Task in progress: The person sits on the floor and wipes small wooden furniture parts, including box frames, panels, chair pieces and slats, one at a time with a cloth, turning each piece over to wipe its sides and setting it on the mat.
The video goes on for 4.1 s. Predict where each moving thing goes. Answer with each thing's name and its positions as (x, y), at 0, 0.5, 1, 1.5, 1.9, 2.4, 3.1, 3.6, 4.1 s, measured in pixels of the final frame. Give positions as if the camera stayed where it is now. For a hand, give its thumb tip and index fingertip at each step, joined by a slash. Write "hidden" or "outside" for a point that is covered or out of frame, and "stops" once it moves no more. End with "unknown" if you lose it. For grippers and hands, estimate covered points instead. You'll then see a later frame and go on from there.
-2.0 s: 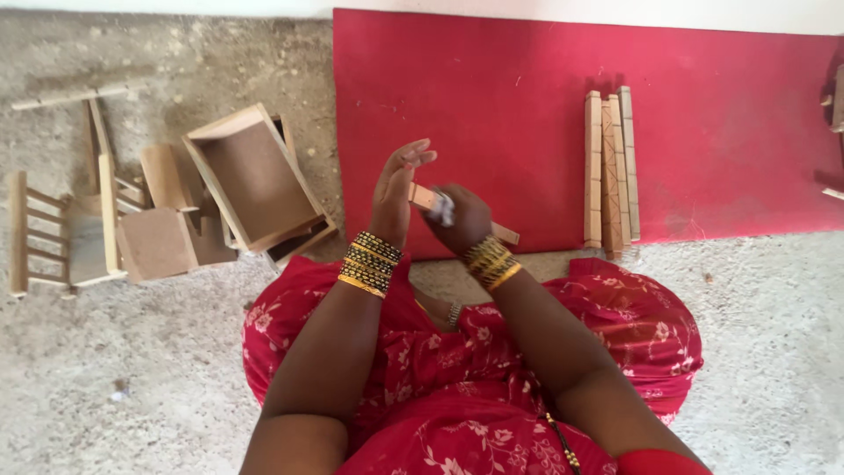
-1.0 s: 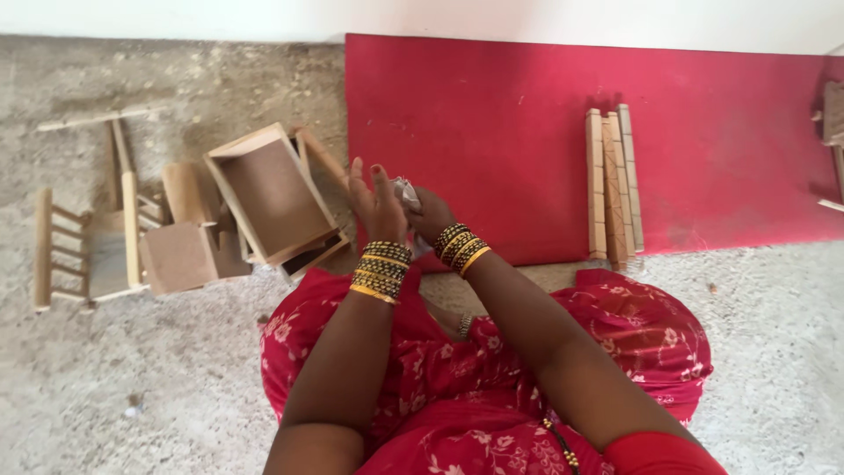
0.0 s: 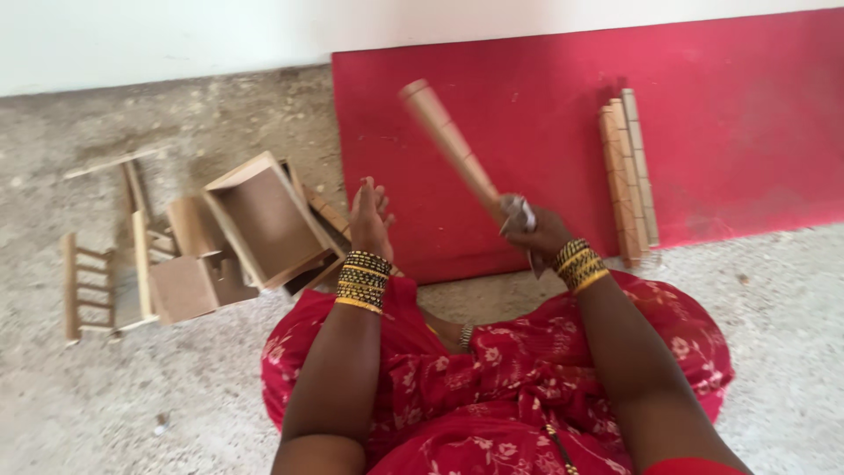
small white cloth: (520, 218) (471, 224) (466, 231) (406, 221) (450, 220) (482, 231) (484, 224) (409, 217) (627, 208)
grooved wooden slat: (458, 154) (434, 226) (441, 228) (447, 235) (445, 230) (441, 231) (430, 204) (342, 225) (349, 218)
left hand: (356, 180)/(364, 179) (350, 178)/(375, 162) (352, 180)/(370, 159) (364, 190)/(378, 161) (379, 180)/(386, 152) (373, 182)/(382, 155) (354, 180)/(353, 158) (324, 188)/(338, 176) (326, 188)/(339, 178)
right hand: (509, 237)/(508, 226) (462, 241)/(459, 219) (446, 236)/(456, 226) (402, 228)/(408, 204) (437, 229)/(443, 207) (464, 234)/(470, 216) (469, 235)/(482, 223) (413, 228)/(412, 210) (616, 214)/(636, 212)

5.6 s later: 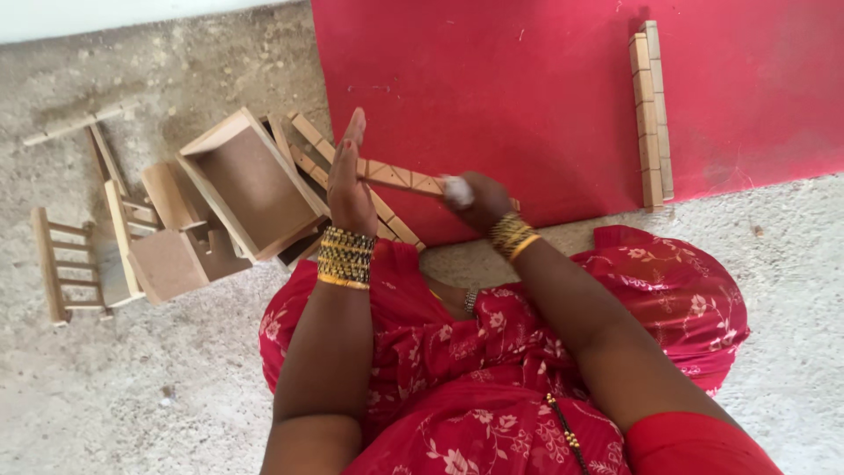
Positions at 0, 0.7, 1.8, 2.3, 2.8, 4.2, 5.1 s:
small white cloth: (456, 191) (480, 191) (470, 187) (408, 174) (610, 134) (497, 160) (397, 179)
wooden slat with zigzag grooves: (433, 186) (434, 187) (427, 187) (349, 166) stops
grooved wooden slat: (646, 121) (646, 121) (646, 121) (646, 121) (646, 121) (431, 179) (459, 186)
left hand: (345, 147)/(358, 114) (356, 143)/(366, 110) (356, 143)/(366, 111) (308, 150)/(313, 138) (311, 148)/(327, 131) (334, 132)/(370, 114) (371, 156)/(365, 119)
right hand: (437, 197)/(451, 184) (449, 195)/(463, 181) (458, 188)/(467, 181) (400, 189)/(408, 177) (605, 142)/(606, 141) (486, 163)/(479, 156) (389, 187)/(402, 174)

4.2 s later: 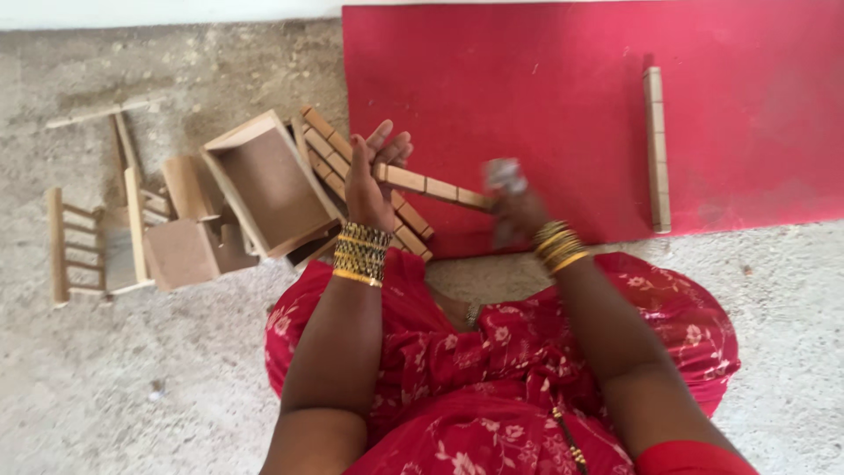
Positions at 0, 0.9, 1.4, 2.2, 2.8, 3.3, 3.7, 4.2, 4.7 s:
small white cloth: (504, 182) (407, 192) (437, 191) (445, 192) (630, 161) (573, 191) (508, 210) (393, 194) (481, 210)
grooved wooden slat: (446, 191) (476, 198) (471, 194) (386, 162) (377, 174) stops
greyish grooved wooden slat: (657, 150) (657, 150) (657, 150) (657, 150) (657, 150) (594, 122) (438, 181) (462, 201) (459, 200)
left hand: (353, 140)/(387, 127) (389, 165)/(384, 130) (398, 159)/(380, 122) (304, 146)/(296, 122) (301, 149)/(309, 124) (320, 146)/(335, 128) (316, 140)/(346, 125) (372, 148)/(385, 119) (372, 138)/(384, 115)
right hand: (493, 184)/(487, 178) (398, 199)/(412, 187) (426, 200)/(437, 186) (435, 207)/(451, 196) (630, 160)/(644, 156) (570, 175)/(574, 174) (507, 223)/(493, 206) (388, 210)/(392, 194) (467, 212)/(475, 204)

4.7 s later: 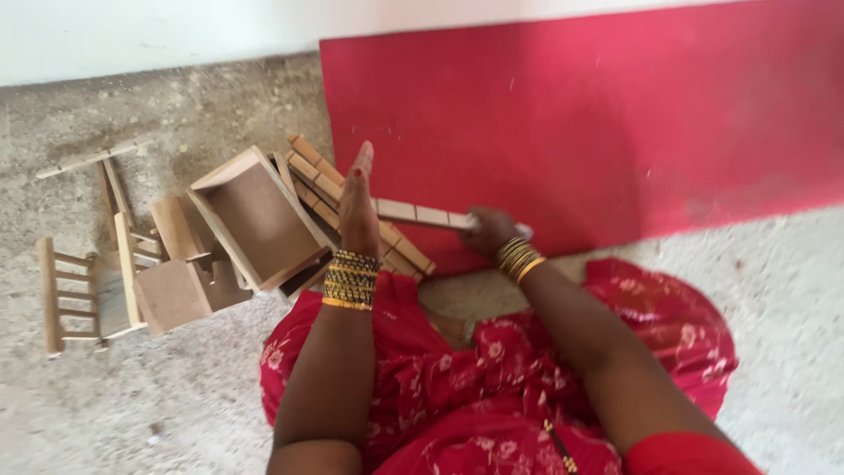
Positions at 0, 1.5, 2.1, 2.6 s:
small white cloth: (472, 224) (495, 212) (497, 244) (474, 189)
greyish grooved wooden slat: (446, 219) (427, 184) (394, 191) (409, 218)
left hand: (355, 165)/(367, 141) (324, 161)/(336, 137) (315, 157)/(339, 142) (374, 152)/(384, 152)
right hand: (458, 228)/(465, 219) (473, 223)/(486, 209) (469, 203)/(462, 235) (499, 141)/(477, 169)

